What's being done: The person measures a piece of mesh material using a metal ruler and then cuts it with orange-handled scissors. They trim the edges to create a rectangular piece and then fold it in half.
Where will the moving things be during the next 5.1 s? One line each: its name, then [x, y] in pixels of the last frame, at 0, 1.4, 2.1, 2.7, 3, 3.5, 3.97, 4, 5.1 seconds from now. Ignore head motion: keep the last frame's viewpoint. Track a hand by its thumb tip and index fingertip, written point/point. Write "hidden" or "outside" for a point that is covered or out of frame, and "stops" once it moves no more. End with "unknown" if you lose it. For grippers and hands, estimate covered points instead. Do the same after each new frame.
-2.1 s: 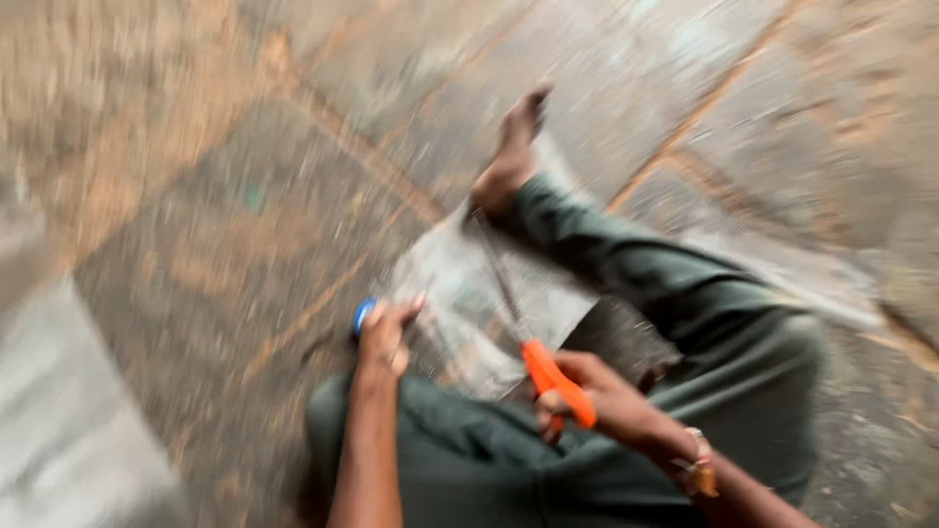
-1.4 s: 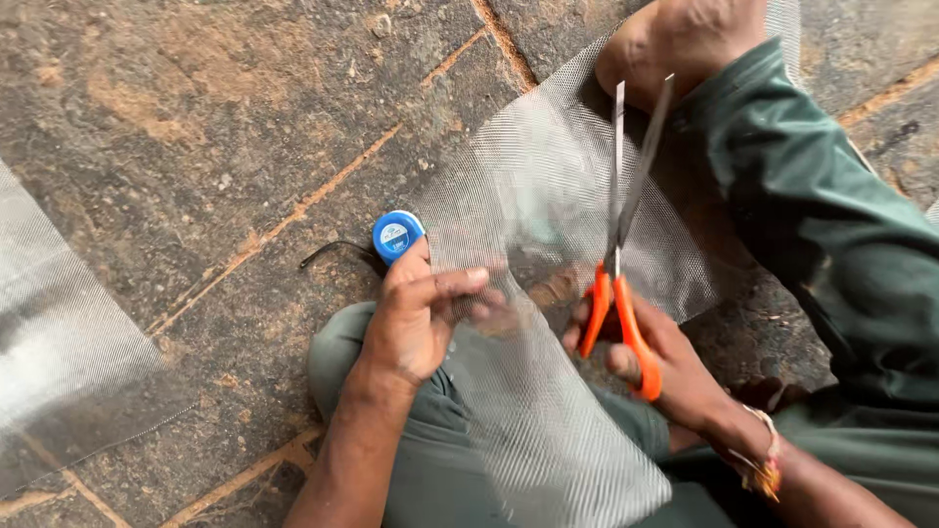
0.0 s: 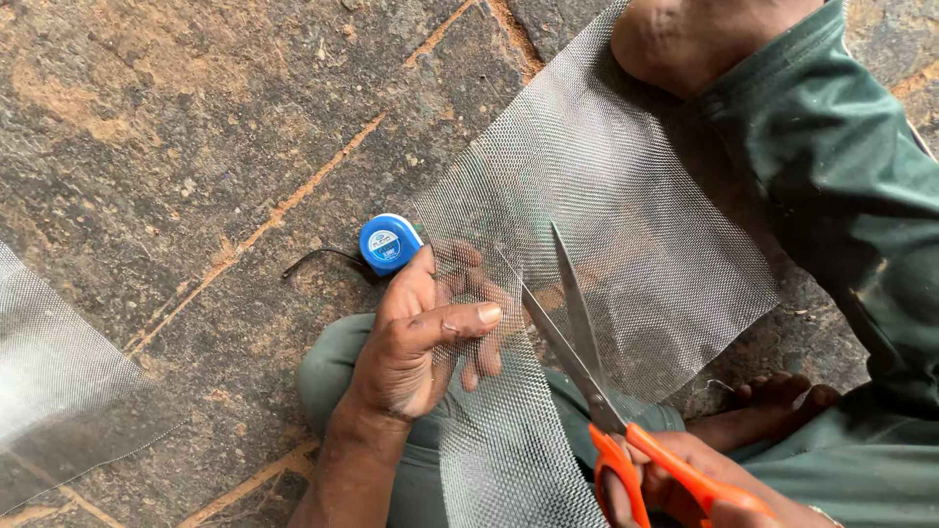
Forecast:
orange-handled scissors: [605, 411] [530, 358] [530, 362] [523, 371] [519, 384] [521, 370] stops
narrow wire mesh strip: [491, 389] [475, 357] [477, 362] [472, 361] stops
left hand: [483, 312]/[477, 249] [492, 319]/[470, 262] stops
right hand: [720, 487]/[635, 452] [565, 446]/[505, 386] [576, 453]/[510, 390] [583, 453]/[516, 431] [582, 461]/[517, 437] [572, 468]/[514, 443] [563, 471]/[510, 446] [562, 471]/[510, 446] [545, 475]/[498, 438]

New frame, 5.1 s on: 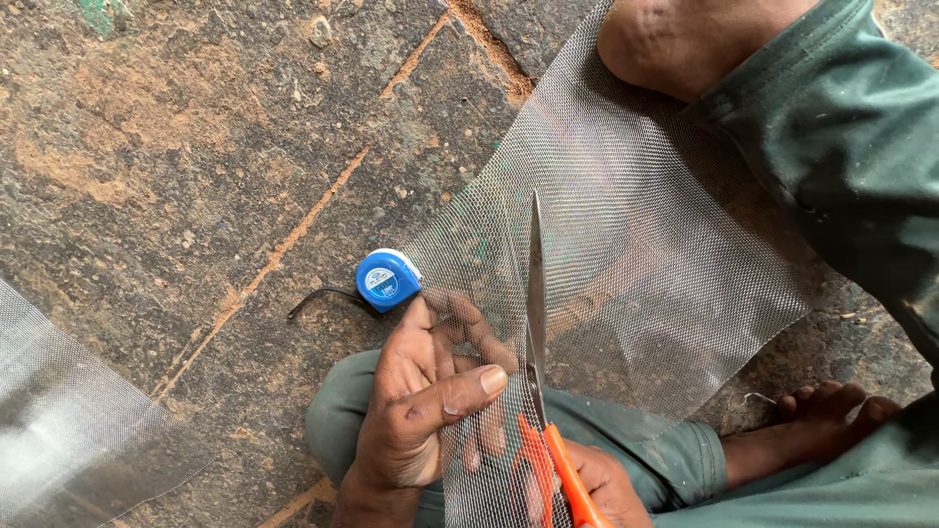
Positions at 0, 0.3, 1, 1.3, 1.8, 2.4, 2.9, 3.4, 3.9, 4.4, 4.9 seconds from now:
orange-handled scissors: [537, 396] [535, 395] [535, 391] [535, 392] [541, 369] [542, 368] [542, 364] [538, 360] [537, 358] [547, 328] [543, 303]
rectangular wire mesh piece: [646, 238] [645, 239] [643, 239] [643, 239] [642, 233] [639, 232] [640, 231] [642, 228] [640, 229] [647, 217] [645, 203]
narrow wire mesh strip: [481, 408] [480, 407] [480, 407] [479, 404] [482, 401] [483, 399] [484, 398] [482, 395] [479, 395] [485, 399] [499, 392]
left hand: [490, 375]/[478, 304] [488, 376]/[477, 299] [485, 376]/[478, 293] [487, 376]/[478, 308] [491, 379]/[477, 310] [491, 379]/[480, 315] [493, 381]/[480, 314] [489, 376]/[475, 313] [486, 376]/[474, 310] [486, 371]/[476, 300] [490, 345]/[467, 291]
right hand: [576, 509]/[525, 463] [575, 505]/[524, 446] [572, 502]/[533, 433] [565, 497]/[532, 431] [603, 474]/[528, 418] [597, 481]/[530, 408] [575, 465]/[535, 419] [586, 467]/[534, 401] [575, 462]/[538, 399] [556, 448]/[541, 397] [570, 409]/[551, 386]

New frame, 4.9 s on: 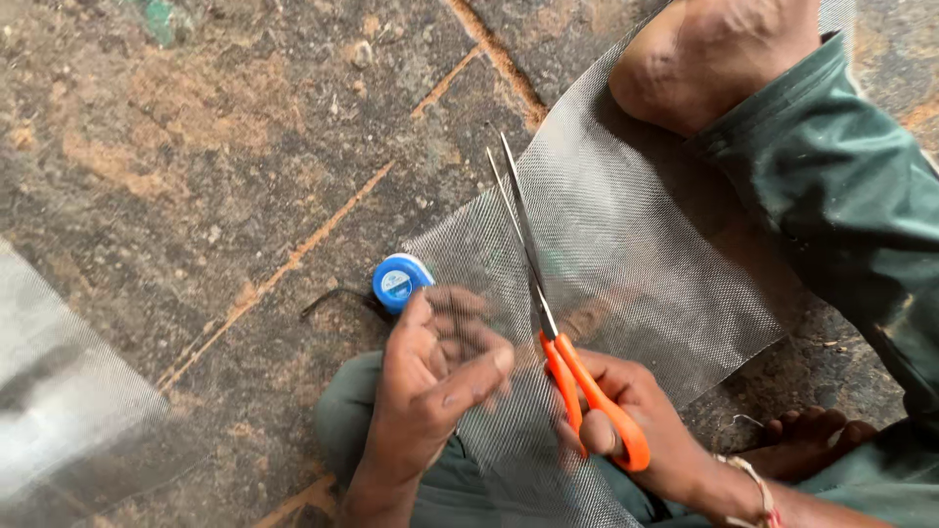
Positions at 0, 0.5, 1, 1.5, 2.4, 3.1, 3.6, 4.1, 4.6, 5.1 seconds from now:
orange-handled scissors: [546, 317] [548, 312] [543, 318] [544, 323] [538, 323] [537, 316] [537, 314] [537, 294] [538, 293] [591, 250]
rectangular wire mesh piece: [646, 227] [654, 227] [640, 233] [642, 229] [637, 229] [637, 229] [638, 227] [638, 223] [638, 226] [636, 205]
narrow wire mesh strip: [502, 396] [532, 397] [507, 377] [502, 371] [501, 368] [498, 369] [499, 371] [502, 369] [503, 368] [461, 235]
left hand: [497, 350]/[476, 300] [495, 264]/[467, 223] [494, 273]/[460, 238] [496, 273]/[463, 243] [487, 273]/[458, 245] [483, 276]/[456, 245] [480, 275]/[456, 245] [482, 274]/[458, 244] [479, 273]/[454, 243] [475, 229]/[462, 202]
right hand: [568, 417]/[549, 397] [588, 410]/[555, 395] [609, 422]/[541, 398] [579, 418]/[541, 407] [547, 415]/[543, 409] [550, 421]/[544, 400] [549, 422]/[552, 408] [551, 389]/[536, 368] [552, 391]/[547, 374] [582, 157]/[658, 111]

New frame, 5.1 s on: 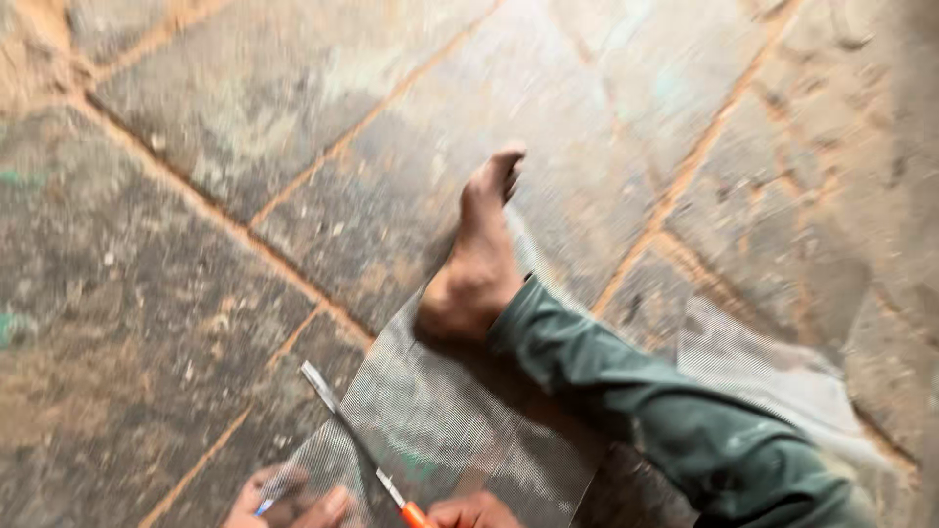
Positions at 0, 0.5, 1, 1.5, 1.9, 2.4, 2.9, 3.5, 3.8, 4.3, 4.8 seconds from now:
orange-handled scissors: [390, 487] [361, 508] [384, 496] outside outside outside outside outside stops
rectangular wire mesh piece: [469, 403] [470, 386] [476, 400] [490, 429] [490, 429] [490, 429] [490, 429] [481, 334] [476, 334] [477, 331] [476, 312]
narrow wire mesh strip: [320, 477] [329, 437] outside outside [49, 416] [65, 497] stops
left hand: [334, 466]/[320, 439] [345, 433]/[329, 400] [348, 493]/[326, 462] [204, 488]/[180, 470] outside outside unknown
right hand: [412, 381]/[458, 336] [471, 227]/[477, 235] outside [585, 500]/[541, 460] outside outside outside outside [648, 467]/[671, 395] [640, 380]/[603, 363] [598, 406]/[583, 392]

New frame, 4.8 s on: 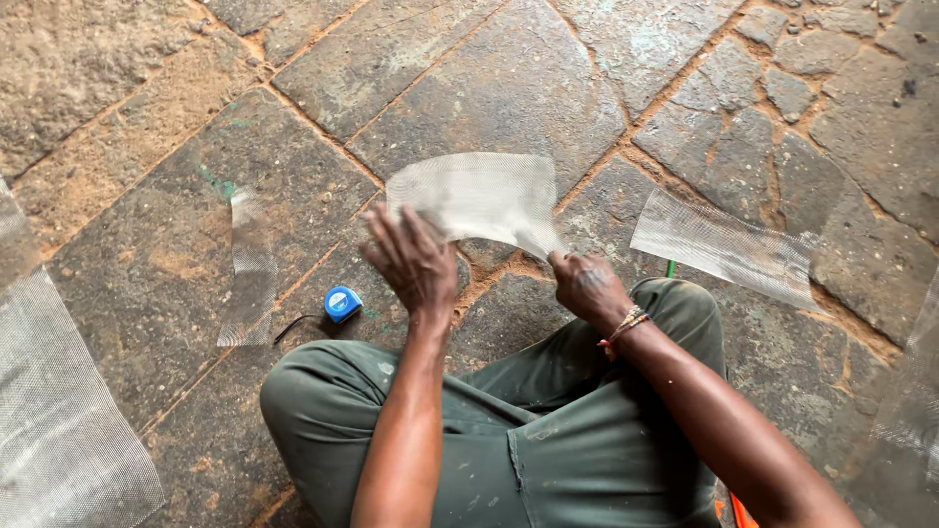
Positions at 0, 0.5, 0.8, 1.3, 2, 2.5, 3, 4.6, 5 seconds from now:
rectangular wire mesh piece: [477, 202] [456, 213] [452, 223] [459, 142] [486, 178] [487, 179] [485, 174] [449, 180] [471, 158]
left hand: [444, 235]/[400, 205] [447, 254]/[403, 258] [429, 250]/[397, 210] [411, 178]/[360, 137] [471, 217]/[438, 180] [470, 214]/[431, 180] [440, 171]/[432, 153] [481, 231]/[440, 172] [486, 241]/[446, 180]
right hand: [565, 269]/[557, 263] [519, 298]/[507, 273] [491, 298]/[504, 251] [538, 182]/[550, 166] [529, 189]/[570, 144] [496, 218]/[513, 174] [486, 217]/[511, 148] unknown

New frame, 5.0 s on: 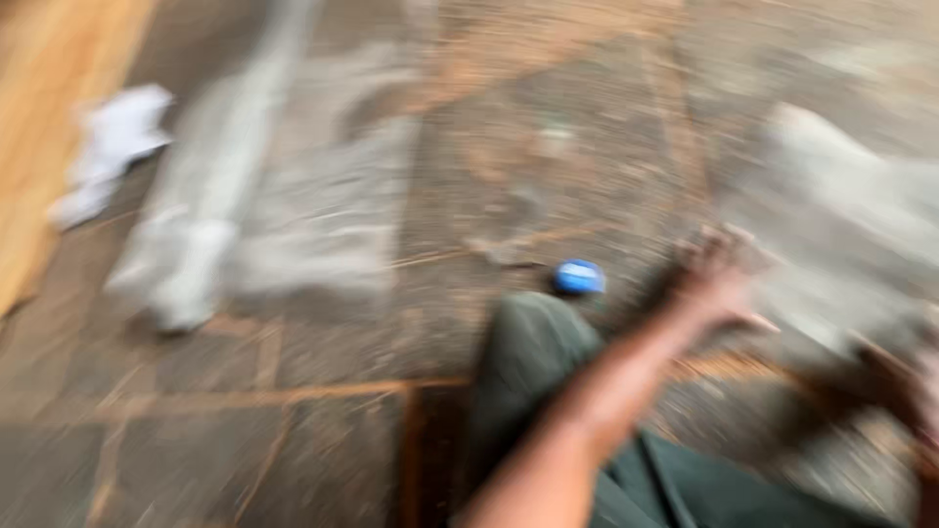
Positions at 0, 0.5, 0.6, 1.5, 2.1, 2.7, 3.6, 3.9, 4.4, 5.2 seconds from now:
rectangular wire mesh piece: [844, 235] [815, 256] [810, 258] [814, 252] [834, 239] [830, 243] [834, 239] stops
left hand: [784, 341]/[789, 244] [766, 338]/[782, 250] [766, 337]/[780, 249] [763, 335]/[781, 247] [776, 312]/[794, 243] [776, 333]/[787, 243] [770, 322]/[797, 271] [769, 320]/[798, 268] [768, 308]/[807, 261] [765, 299]/[803, 257]
right hand: outside/[919, 332] [831, 353]/outside [827, 357]/[937, 324] [847, 365]/outside [909, 324]/outside [883, 343]/outside [795, 332]/[852, 289] [751, 357]/[825, 305] [738, 376]/[814, 313] [728, 386]/[806, 320]

